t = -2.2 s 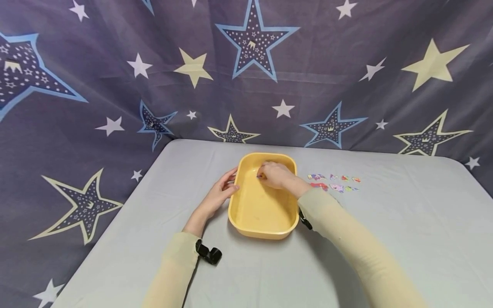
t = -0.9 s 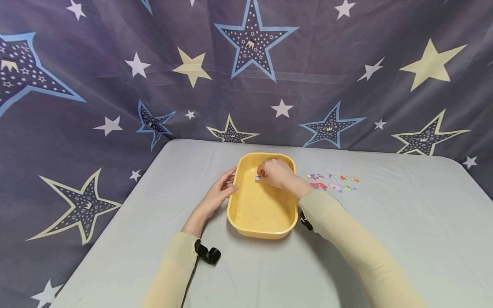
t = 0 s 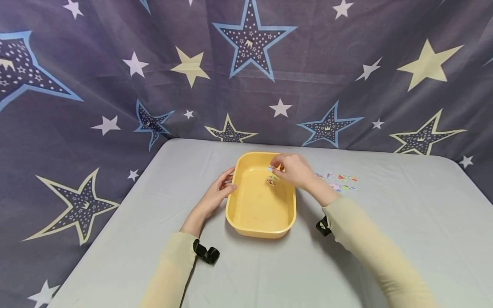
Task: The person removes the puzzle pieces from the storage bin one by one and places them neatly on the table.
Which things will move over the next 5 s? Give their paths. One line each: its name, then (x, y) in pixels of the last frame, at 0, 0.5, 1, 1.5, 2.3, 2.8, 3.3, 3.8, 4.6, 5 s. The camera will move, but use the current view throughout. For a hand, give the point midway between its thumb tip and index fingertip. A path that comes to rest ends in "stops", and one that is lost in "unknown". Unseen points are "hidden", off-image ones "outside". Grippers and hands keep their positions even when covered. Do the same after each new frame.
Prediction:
small light blue puzzle piece: (270, 169) (293, 168) (319, 173) (340, 177) (363, 187) stops
right hand: (267, 169) (289, 167) (315, 173) (336, 176) (359, 185) (360, 188) (358, 183) (332, 175) (292, 166) (273, 168)

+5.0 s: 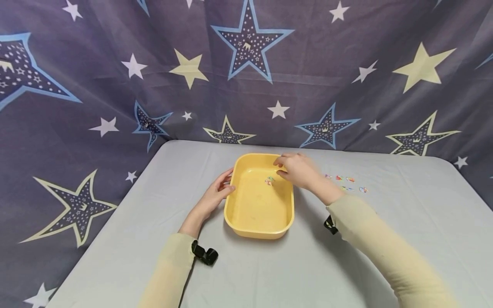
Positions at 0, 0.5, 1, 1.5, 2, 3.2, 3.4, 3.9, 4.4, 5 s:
small orange and white puzzle piece: (269, 182) (268, 183) (267, 183) (266, 183) (266, 183) (281, 174) (288, 173) (306, 172) (328, 173) (346, 175)
right hand: (271, 169) (262, 179) (263, 183) (262, 184) (262, 185) (276, 173) (283, 173) (302, 171) (323, 172) (340, 173)

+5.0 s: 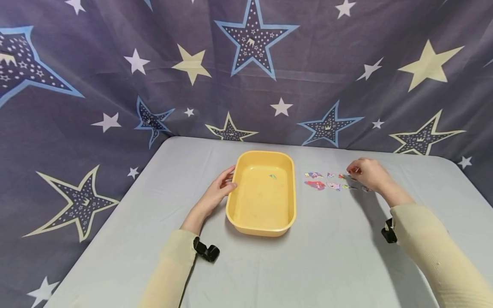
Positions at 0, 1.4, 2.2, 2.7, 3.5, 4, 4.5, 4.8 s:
small orange and white puzzle piece: (349, 174) (364, 179) stops
right hand: (343, 172) (358, 178) (332, 166) (306, 163) (270, 167) (267, 176) stops

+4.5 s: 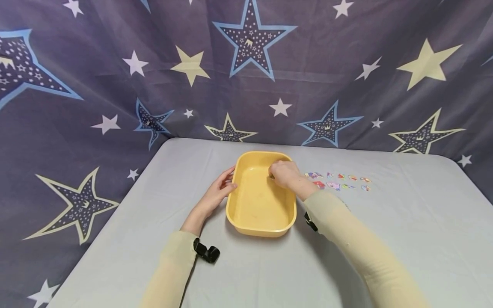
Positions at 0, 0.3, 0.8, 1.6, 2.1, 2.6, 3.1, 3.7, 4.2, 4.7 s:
small green and yellow puzzle piece: (272, 178) (272, 178) (271, 178) (274, 174) (287, 169) (306, 171) (335, 172) (360, 177) (371, 184) (377, 188)
right hand: (267, 178) (269, 178) (267, 179) (268, 173) (281, 168) (301, 169) (330, 172) (353, 178) (367, 184) (370, 187)

